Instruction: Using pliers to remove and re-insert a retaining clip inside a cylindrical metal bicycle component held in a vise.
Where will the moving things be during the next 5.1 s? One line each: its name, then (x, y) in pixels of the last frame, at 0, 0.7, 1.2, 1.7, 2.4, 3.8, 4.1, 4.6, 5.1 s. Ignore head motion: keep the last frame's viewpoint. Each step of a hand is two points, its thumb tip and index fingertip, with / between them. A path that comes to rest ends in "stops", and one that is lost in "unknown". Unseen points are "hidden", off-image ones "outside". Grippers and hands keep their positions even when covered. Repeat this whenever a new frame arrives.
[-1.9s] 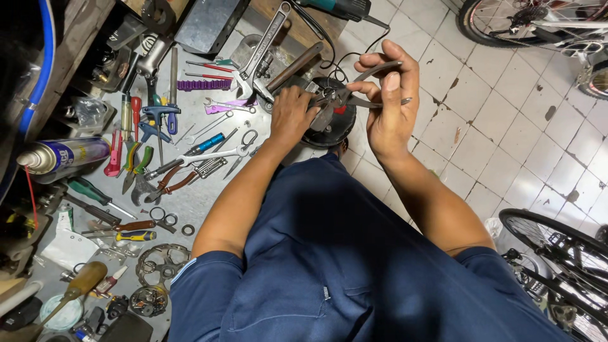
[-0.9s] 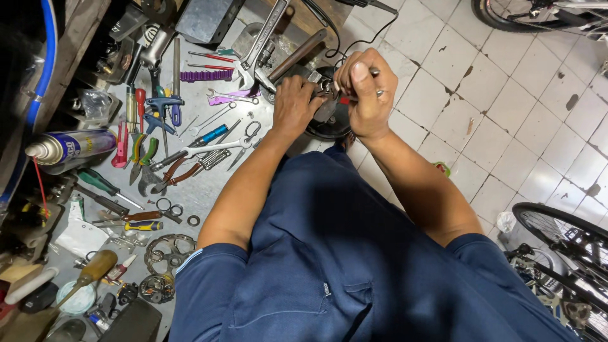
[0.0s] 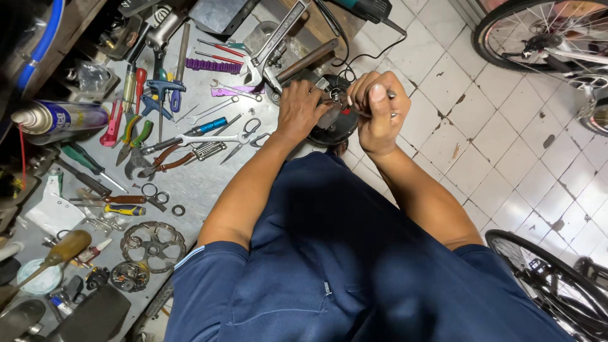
dark steel pliers: (353, 105) (424, 74) (405, 84) (383, 94) (374, 96) (381, 112) (388, 114) (391, 115) (399, 121)
thick metal ring: (179, 210) (179, 210) (179, 210) (179, 210) (179, 210) (179, 210) (179, 210) (189, 164) hidden
left hand: (326, 105)/(320, 95) (328, 111)/(321, 88) (335, 106)/(324, 87) (330, 100)/(323, 87) (318, 112)/(309, 98) (212, 179)/(196, 176) (227, 164)/(215, 161) (227, 160)/(215, 158) (342, 103)/(330, 90)
right hand: (377, 87)/(367, 105) (518, 57)/(472, 38) (427, 52)/(392, 61) (388, 61)/(373, 77) (373, 63)/(368, 78) (368, 99)/(376, 110) (373, 99)/(381, 110) (378, 98)/(383, 108) (387, 100)/(391, 111)

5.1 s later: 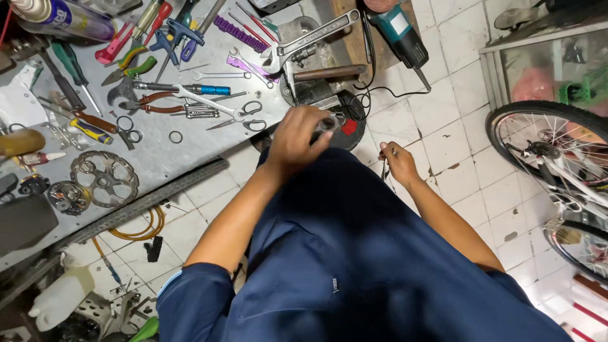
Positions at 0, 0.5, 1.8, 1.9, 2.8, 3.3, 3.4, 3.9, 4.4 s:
dark steel pliers: (385, 166) (390, 170) (388, 167) (389, 167) (389, 163) (389, 158) (390, 152) (389, 111) (362, 124)
thick metal ring: hidden hidden hidden hidden (291, 112) (187, 142) (185, 140) (187, 150) (187, 150)
left hand: (333, 132)/(328, 115) (346, 127)/(343, 111) (346, 127)/(340, 111) (346, 127)/(340, 110) (292, 117)/(281, 104) (193, 145)/(183, 139) (193, 140)/(177, 140) (339, 131)/(330, 108) (334, 120)/(330, 108)
right hand: (382, 143)/(382, 154) (386, 147)/(385, 159) (383, 144)/(384, 155) (383, 143)/(383, 155) (384, 140)/(383, 151) (386, 134)/(386, 145) (392, 126)/(389, 137) (442, 93)/(410, 87) (387, 114)/(361, 98)

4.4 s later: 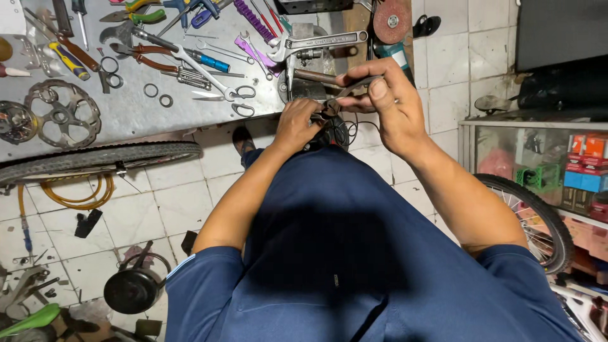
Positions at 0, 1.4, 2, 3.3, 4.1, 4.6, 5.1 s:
dark steel pliers: (350, 95) (324, 102) (321, 96) (350, 117) (364, 128) (396, 119) (355, 180)
right hand: (375, 83)/(354, 75) (342, 77)/(333, 104) (313, 71)/(319, 85) (374, 118)/(348, 112) (397, 136)/(382, 154) (462, 121)/(422, 96) (397, 138)/(376, 148)

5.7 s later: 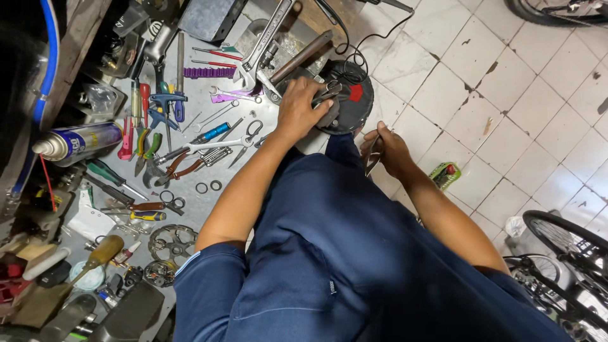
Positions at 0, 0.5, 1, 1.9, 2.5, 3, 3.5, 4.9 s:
dark steel pliers: (372, 157) (371, 153) (377, 129) (380, 87) (358, 105) (363, 126) (366, 128) (324, 132)
cylindrical metal bicycle component: (328, 91) (327, 88) (322, 97) (317, 90) (317, 90) (317, 87) (318, 86) (311, 141)
left hand: (330, 105)/(324, 89) (332, 99)/(321, 91) (328, 109)/(319, 82) (326, 98)/(308, 84) (324, 92)/(311, 87) (323, 89)/(315, 91) (318, 90)/(318, 96) (333, 113)/(329, 112)
right hand: (380, 122)/(367, 137) (368, 121)/(360, 139) (394, 107)/(379, 112) (427, 61)/(401, 29) (382, 90)/(351, 69) (375, 110)/(368, 112) (380, 104)/(376, 106) (348, 121)/(351, 117)

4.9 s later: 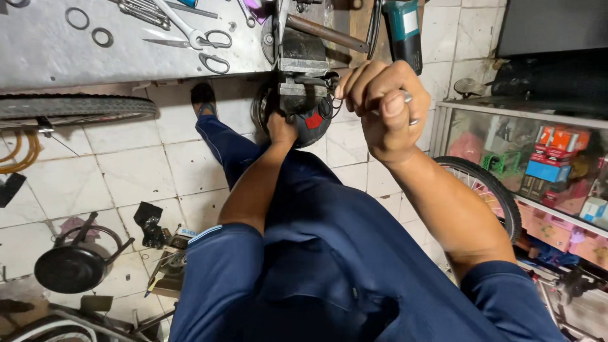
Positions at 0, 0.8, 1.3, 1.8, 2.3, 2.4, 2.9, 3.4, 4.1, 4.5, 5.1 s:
dark steel pliers: (342, 85) (334, 68) (320, 68) (324, 69) (325, 78) (325, 85) (326, 92) (320, 75) (357, 73) (334, 61) (338, 76)
cylindrical metal bicycle component: (318, 80) (312, 72) (309, 72) (311, 73) (312, 70) (311, 71) (311, 75) (308, 72) (315, 73) stops
steel vise handle: (282, 114) (307, 115) (304, 116) (303, 115) (280, 112) (281, 113) (293, 119) (311, 109) hidden hidden hidden
left hand: (292, 115)/(289, 111) (314, 119)/(316, 121) (277, 112)/(275, 106) (281, 111)/(278, 117) (273, 110)/(258, 127) (283, 110)/(268, 126) (298, 127)/(293, 118) (338, 126)/(343, 113) (302, 81)/(312, 66) (307, 82)/(308, 66) (309, 80)/(308, 65)
right hand: (392, 96)/(376, 104) (392, 67)/(370, 82) (371, 71)/(357, 80) (378, 68)/(364, 80) (382, 67)/(363, 78) (382, 70)/(363, 82) (380, 78)/(364, 88) (376, 72)/(354, 81) (393, 75)/(392, 37) (370, 67)/(345, 86) (368, 98)/(347, 115)

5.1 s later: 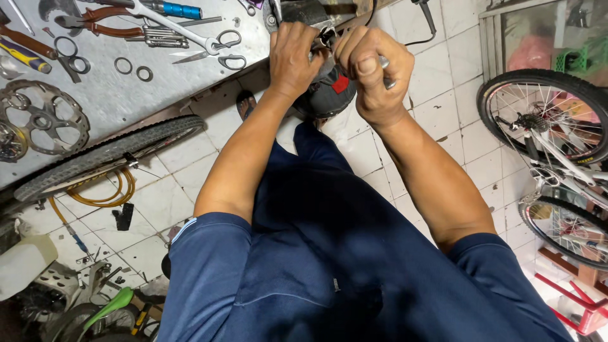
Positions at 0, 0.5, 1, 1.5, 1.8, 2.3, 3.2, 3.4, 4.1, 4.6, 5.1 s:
dark steel pliers: (334, 43) (366, 32) (405, 16) outside outside outside (476, 12) outside (448, 43) (376, 87) (387, 101)
left hand: (321, 50)/(315, 36) (318, 53)/(312, 37) (319, 52)/(314, 37) (315, 56)/(315, 35) (317, 57)/(312, 40) (320, 50)/(314, 39) (360, 19)/outside (432, 40)/(438, 3) (465, 62)/(468, 37) (373, 76)/(384, 84) (315, 98)/(316, 95)
right hand: (363, 54)/(355, 73) (401, 35)/(363, 24) outside outside outside outside outside outside (431, 83)/(413, 77) (421, 128)/(410, 100) (437, 96)/(410, 91)

